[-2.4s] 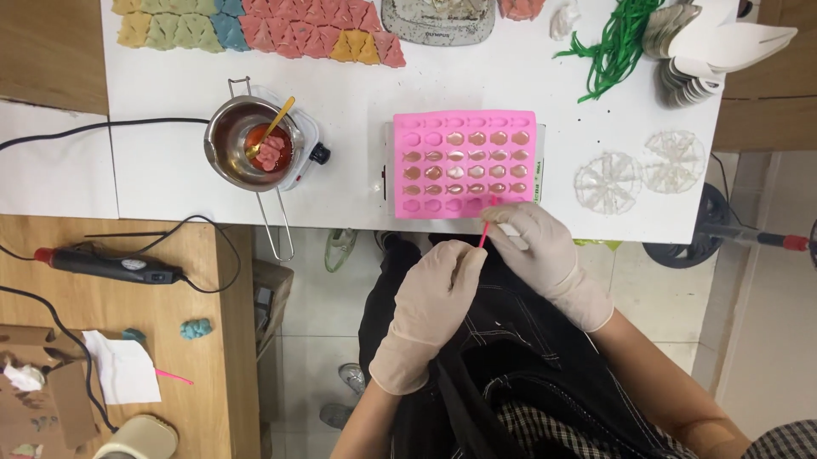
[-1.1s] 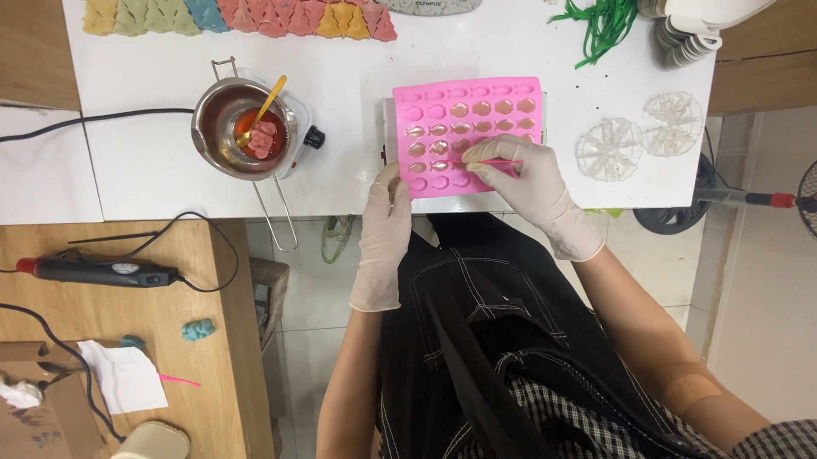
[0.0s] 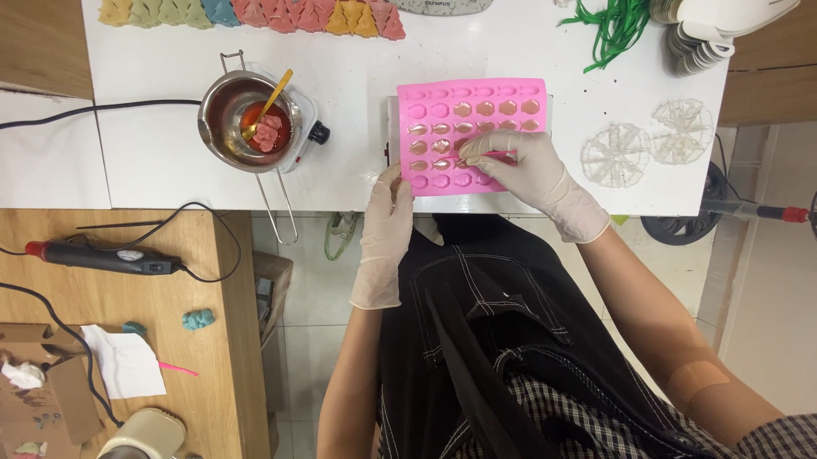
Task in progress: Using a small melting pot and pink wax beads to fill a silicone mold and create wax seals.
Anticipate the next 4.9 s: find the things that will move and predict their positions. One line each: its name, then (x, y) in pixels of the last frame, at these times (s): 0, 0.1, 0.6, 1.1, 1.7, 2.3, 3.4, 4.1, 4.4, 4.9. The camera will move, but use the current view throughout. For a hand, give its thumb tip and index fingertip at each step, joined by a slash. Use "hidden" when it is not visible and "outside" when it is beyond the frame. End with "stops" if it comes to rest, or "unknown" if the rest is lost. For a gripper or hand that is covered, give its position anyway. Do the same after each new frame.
right hand: (475, 164)/(466, 157) (476, 164)/(467, 156) (477, 160)/(469, 151) (471, 161)/(465, 153) (471, 158)/(465, 150) (470, 164)/(469, 154) (468, 169)/(468, 157) (466, 170)/(464, 157) (471, 165)/(469, 154) (484, 156)/(482, 144)

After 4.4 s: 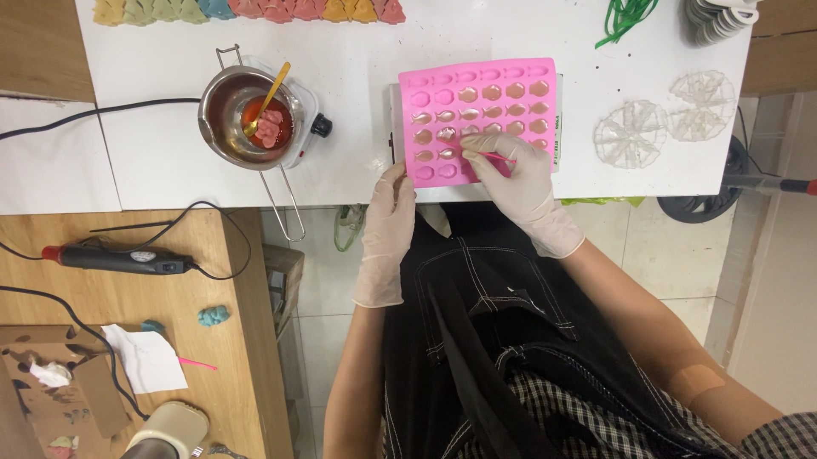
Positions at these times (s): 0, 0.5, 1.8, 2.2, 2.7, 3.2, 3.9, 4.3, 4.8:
thin pink stick tool: (486, 153) (498, 143) (496, 120) (480, 129) (401, 157) (289, 123) hidden hidden (285, 116)
left hand: (410, 183)/(405, 163) (408, 185)/(404, 164) (404, 187)/(400, 167) (381, 186)/(378, 166) (304, 203)/(306, 175) (243, 244)/(241, 226) (231, 244)/(235, 226) (232, 243)/(235, 224) (235, 236)/(237, 216)
right hand: (471, 158)/(469, 147) (484, 148)/(481, 136) (485, 131)/(483, 116) (487, 125)/(481, 131) (398, 157)/(392, 153) (290, 126)/(288, 116) (305, 118)/(302, 113) (306, 108)/(311, 100) (289, 116)/(319, 105)

